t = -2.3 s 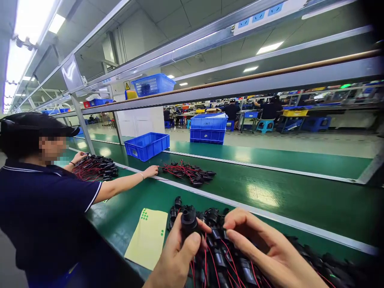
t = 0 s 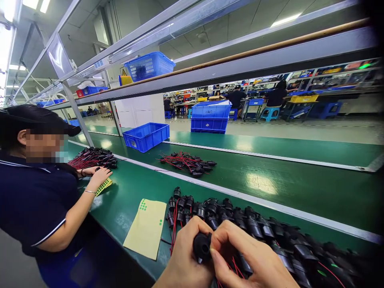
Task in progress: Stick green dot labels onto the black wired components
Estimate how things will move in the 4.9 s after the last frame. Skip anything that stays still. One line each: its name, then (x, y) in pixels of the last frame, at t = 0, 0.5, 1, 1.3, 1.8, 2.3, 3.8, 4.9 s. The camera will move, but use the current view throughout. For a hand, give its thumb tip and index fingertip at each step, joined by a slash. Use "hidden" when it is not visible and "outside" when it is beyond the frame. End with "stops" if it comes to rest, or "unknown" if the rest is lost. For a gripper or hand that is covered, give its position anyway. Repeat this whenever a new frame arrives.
black wired component: (202, 246) (199, 244) (198, 233) (198, 234) (197, 234) (197, 235) (193, 239) (217, 217)
green dot label: hidden (203, 248) (199, 240) hidden hidden hidden hidden (222, 211)
left hand: (219, 249)/(208, 248) (213, 268)/(206, 243) (201, 242)/(209, 224) (199, 240)/(208, 231) (198, 243)/(207, 228) unknown
right hand: (217, 246)/(217, 259) (211, 254)/(187, 231) (205, 236)/(193, 218) (202, 238)/(193, 220) (203, 242)/(195, 224) (202, 238)/(193, 222) (203, 243)/(182, 225) (211, 215)/(210, 211)

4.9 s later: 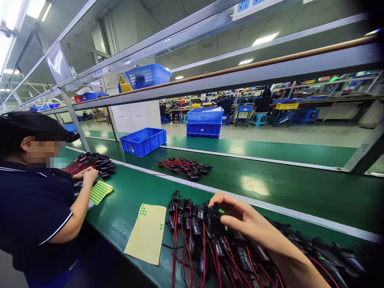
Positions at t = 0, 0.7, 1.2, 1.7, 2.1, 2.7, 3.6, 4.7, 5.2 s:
black wired component: (217, 217) (183, 206) (183, 206) hidden hidden hidden hidden hidden hidden
black wired component: hidden hidden hidden hidden hidden (193, 172) (201, 170) (202, 231) (193, 228)
yellow sheet of green dot labels: (146, 233) (148, 233) (157, 231) (173, 243) (172, 243) (155, 229) (150, 231) stops
left hand: (172, 259)/(178, 249) (147, 225)/(140, 210) (159, 217)/(159, 213) (166, 228)/(168, 224) (163, 230)/(169, 225) (152, 219)/(144, 208) (156, 193)/(157, 186) (217, 232)/(209, 223) (215, 227)/(205, 229)
right hand: (212, 215)/(210, 212) (186, 201)/(189, 197) (191, 210)/(191, 212) (194, 228)/(190, 229) (194, 233)/(190, 237) (192, 177)/(193, 172) (201, 176)/(197, 162) (219, 231)/(212, 207) (217, 225)/(216, 234)

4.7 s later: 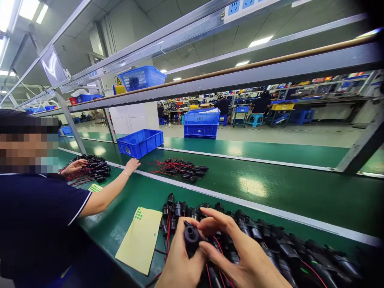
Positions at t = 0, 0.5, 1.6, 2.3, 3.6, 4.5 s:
black wired component: (191, 237) (182, 234) (198, 250) (205, 258) (193, 253) (198, 241)
green dot label: hidden hidden (212, 257) hidden (199, 256) hidden
left hand: (206, 238)/(199, 227) (204, 233)/(194, 235) (222, 268)/(204, 255) (224, 281)/(211, 265) (208, 284)/(203, 267) (200, 250)/(209, 232)
right hand: (208, 236)/(201, 212) (206, 231)/(205, 240) (216, 249)/(217, 264) (215, 253)/(217, 268) (210, 268)/(189, 246) (203, 245)/(205, 235)

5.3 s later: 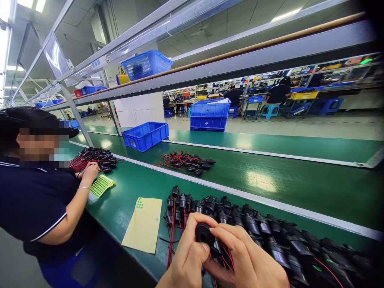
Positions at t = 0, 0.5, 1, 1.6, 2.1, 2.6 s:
black wired component: (204, 234) (203, 233) (204, 233) (208, 235) (211, 255) (199, 203)
green dot label: hidden hidden hidden (212, 234) (218, 261) hidden
left hand: (207, 248)/(216, 229) (205, 241)/(216, 227) (206, 239)/(218, 222) (207, 273)/(221, 258) unknown
right hand: (207, 243)/(209, 231) (210, 236)/(210, 230) (211, 234)/(211, 227) (216, 236)/(211, 227) (234, 261)/(209, 243) (196, 196)/(197, 196)

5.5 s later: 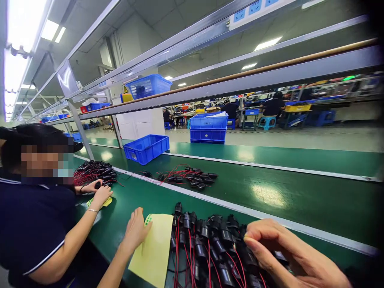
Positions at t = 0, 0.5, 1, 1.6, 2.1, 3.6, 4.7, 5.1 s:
black wired component: hidden (197, 179) (198, 157) (229, 256) (230, 263) (217, 249) (220, 261) (219, 261)
green dot label: hidden (253, 214) (259, 209) (242, 242) (241, 244) hidden hidden hidden
left hand: (156, 219)/(153, 213) (209, 186)/(206, 180) (203, 160)/(201, 158) (247, 286)/(230, 244) outside/(230, 251) (220, 261)/(220, 236) (223, 273)/(228, 260) (220, 271)/(225, 255)

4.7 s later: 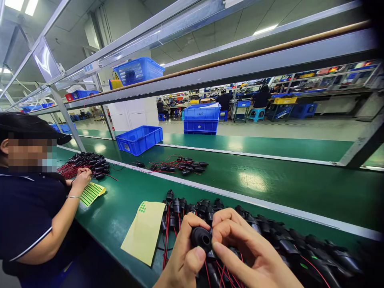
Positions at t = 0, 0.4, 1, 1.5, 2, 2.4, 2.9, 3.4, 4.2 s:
black wired component: (202, 239) (201, 239) (199, 236) (198, 235) (196, 235) (196, 232) (195, 232) (195, 234) (207, 235)
green dot label: hidden hidden hidden (200, 242) hidden hidden hidden hidden (213, 235)
left hand: (203, 249)/(209, 237) (201, 247)/(207, 234) (196, 240)/(208, 236) (197, 241)/(206, 224) (198, 241)/(206, 228) (198, 243)/(204, 224) (196, 243)/(202, 225) (195, 241)/(204, 225) (200, 264)/(206, 251)
right hand: (212, 238)/(218, 255) (214, 238)/(217, 251) (206, 238)/(197, 225) (206, 236)/(194, 218) (205, 242)/(194, 226) (202, 239)/(193, 221) (202, 239)/(192, 221) (201, 241)/(190, 224) (212, 238)/(205, 227)

